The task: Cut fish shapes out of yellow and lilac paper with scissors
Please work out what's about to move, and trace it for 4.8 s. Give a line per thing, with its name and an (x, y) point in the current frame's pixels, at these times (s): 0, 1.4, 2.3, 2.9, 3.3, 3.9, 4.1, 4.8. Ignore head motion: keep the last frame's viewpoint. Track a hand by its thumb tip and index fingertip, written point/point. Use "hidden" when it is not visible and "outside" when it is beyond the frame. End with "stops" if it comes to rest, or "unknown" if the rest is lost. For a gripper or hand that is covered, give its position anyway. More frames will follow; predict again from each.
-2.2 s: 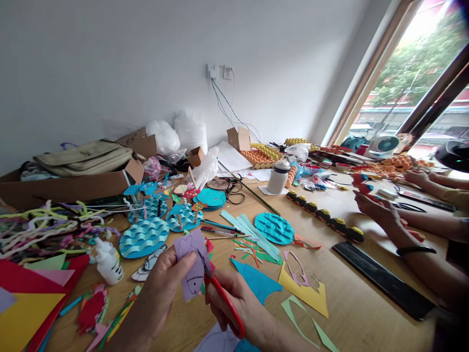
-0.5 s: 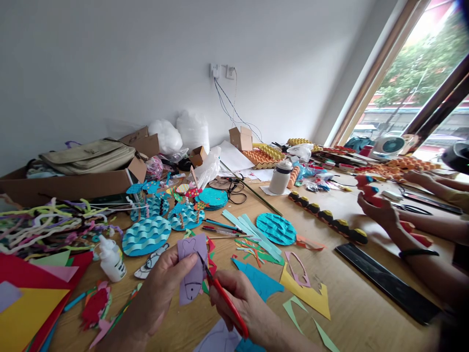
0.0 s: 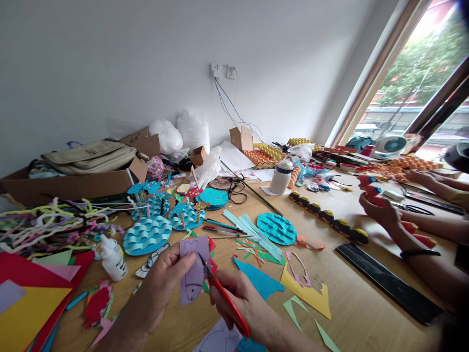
red-handled scissors: (219, 288) (219, 288) (220, 288) (222, 287) (227, 290) (228, 291) (230, 294) (233, 296)
lilac paper with fish drawing: (193, 270) (194, 271) (194, 271) (201, 271) (208, 274) (210, 277) (212, 277) (214, 277)
left hand: (201, 252)/(207, 247) (203, 251)/(208, 248) (205, 252)/(207, 250) (203, 251)/(202, 252) (210, 253)/(209, 252) (207, 254)/(206, 261) (209, 256)/(206, 264) (212, 257)/(208, 263)
right hand: (205, 287)/(216, 305) (210, 291)/(218, 306) (210, 291)/(224, 307) (209, 280)/(213, 302) (210, 277)/(215, 305) (209, 282)/(219, 306) (211, 282)/(206, 305) (212, 283)/(204, 308)

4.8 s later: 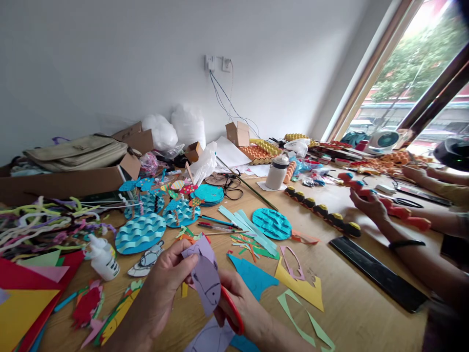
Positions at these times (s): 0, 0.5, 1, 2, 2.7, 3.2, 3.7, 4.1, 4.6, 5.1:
red-handled scissors: (225, 293) (230, 300) (230, 303) (228, 302) (229, 301) (227, 298) (226, 295) (222, 292) (224, 292) (221, 288)
lilac paper with fish drawing: (206, 275) (210, 270) (213, 270) (212, 271) (211, 276) (209, 279) (209, 282) (204, 287) (207, 288) (202, 291)
left hand: (204, 254)/(200, 260) (205, 255)/(204, 253) (205, 255)/(204, 257) (203, 252)/(203, 257) (204, 254)/(207, 261) (205, 256)/(207, 261) (205, 254)/(207, 263) (205, 256)/(204, 268) (208, 258)/(211, 268) (206, 257)/(205, 270)
right hand: (204, 280)/(196, 306) (206, 282)/(198, 302) (207, 281)/(208, 304) (208, 280)/(209, 307) (209, 278)/(202, 303) (205, 277)/(197, 303) (210, 279)/(206, 304) (205, 280)/(210, 306) (205, 283)/(209, 304) (205, 282)/(217, 304)

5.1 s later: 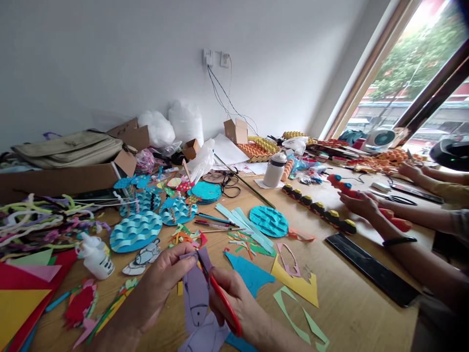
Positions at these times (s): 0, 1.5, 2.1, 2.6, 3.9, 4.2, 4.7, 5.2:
red-handled scissors: (216, 286) (214, 284) (215, 280) (221, 273) (219, 276) (217, 276) stops
lilac paper with fish drawing: (196, 290) (179, 291) (179, 274) (186, 261) (183, 256) (180, 255) (178, 251) (179, 251)
left hand: (201, 255)/(200, 268) (201, 254)/(197, 265) (195, 253)/(199, 251) (209, 267)/(197, 252) (204, 245)/(198, 241) (201, 244)/(195, 244) stops
right hand: (200, 281)/(212, 303) (201, 283)/(213, 303) (204, 275)/(212, 297) (210, 260)/(209, 288) (210, 267)/(207, 289) (209, 268)/(209, 292) (205, 273)/(208, 295) (206, 272)/(207, 296)

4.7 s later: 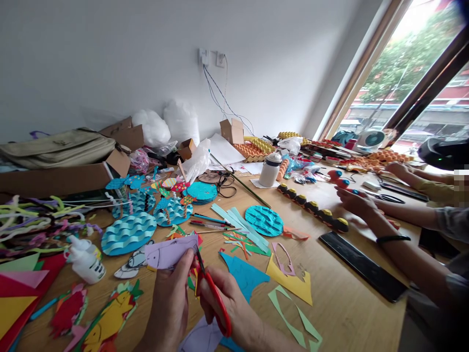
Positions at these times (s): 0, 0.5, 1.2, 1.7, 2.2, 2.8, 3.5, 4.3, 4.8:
lilac paper with fish drawing: (171, 253) (172, 253) (171, 248) (172, 251) (172, 249) (173, 249) (174, 246) (178, 260) (180, 272)
left hand: (192, 247)/(185, 242) (193, 248)/(185, 245) (190, 251)/(186, 253) (194, 249)/(191, 245) (190, 251)/(187, 250) (192, 253)/(188, 253) (191, 249)/(186, 253) (173, 247)/(179, 241) (193, 253)/(194, 255)

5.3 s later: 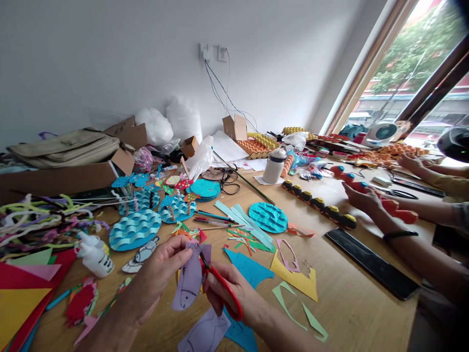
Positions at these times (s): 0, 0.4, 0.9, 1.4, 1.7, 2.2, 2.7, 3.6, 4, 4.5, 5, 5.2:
red-handled scissors: (216, 276) (217, 278) (217, 279) (215, 279) (215, 280) (213, 281) (212, 284) (213, 284) (224, 263) (230, 244) (214, 253) (231, 233)
lilac paper with fish drawing: (191, 279) (195, 279) (195, 279) (191, 282) (188, 283) (184, 288) (175, 293) (166, 287) (170, 277) (173, 278) (182, 291) (196, 241)
left hand: (196, 248)/(196, 259) (201, 250)/(197, 259) (199, 250)/(197, 261) (199, 251)/(196, 261) (197, 253)/(193, 263) (196, 256)/(190, 266) (193, 260)/(187, 265) (187, 267)/(181, 268) (190, 258)/(184, 263) (188, 267)/(192, 262) (201, 281)/(205, 264) (170, 221)/(190, 225)
right hand: (206, 275)/(204, 292) (205, 273)/(206, 296) (205, 273)/(206, 297) (205, 276)/(207, 298) (204, 276)/(207, 299) (198, 279)/(206, 299) (195, 284)/(213, 301) (204, 286)/(223, 295) (213, 264)/(223, 281) (214, 256)/(222, 253) (201, 276)/(208, 262) (211, 241)/(219, 239)

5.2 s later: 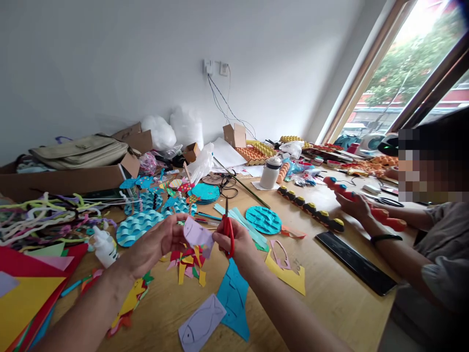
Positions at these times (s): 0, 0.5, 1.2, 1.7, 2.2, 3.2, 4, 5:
red-handled scissors: (229, 229) (210, 225) (196, 265) (203, 265) (205, 262) (209, 261) stops
lilac paper with fish drawing: (198, 235) (174, 224) (160, 225) (169, 227) (169, 229) (171, 237) (162, 235) (166, 237)
left hand: (178, 216)/(193, 221) (194, 232)/(188, 238) (178, 227)/(176, 225) (184, 227)/(182, 226) (188, 229)/(186, 229) (194, 232)/(189, 231) (184, 234)/(184, 230) (192, 233)/(187, 231)
right hand: (210, 235)/(217, 234) (193, 229)/(202, 229) (183, 258)/(188, 285) (190, 258)/(189, 282) (194, 253)/(194, 278) (198, 253)/(196, 275) (199, 270)/(206, 288) (196, 261)/(200, 280)

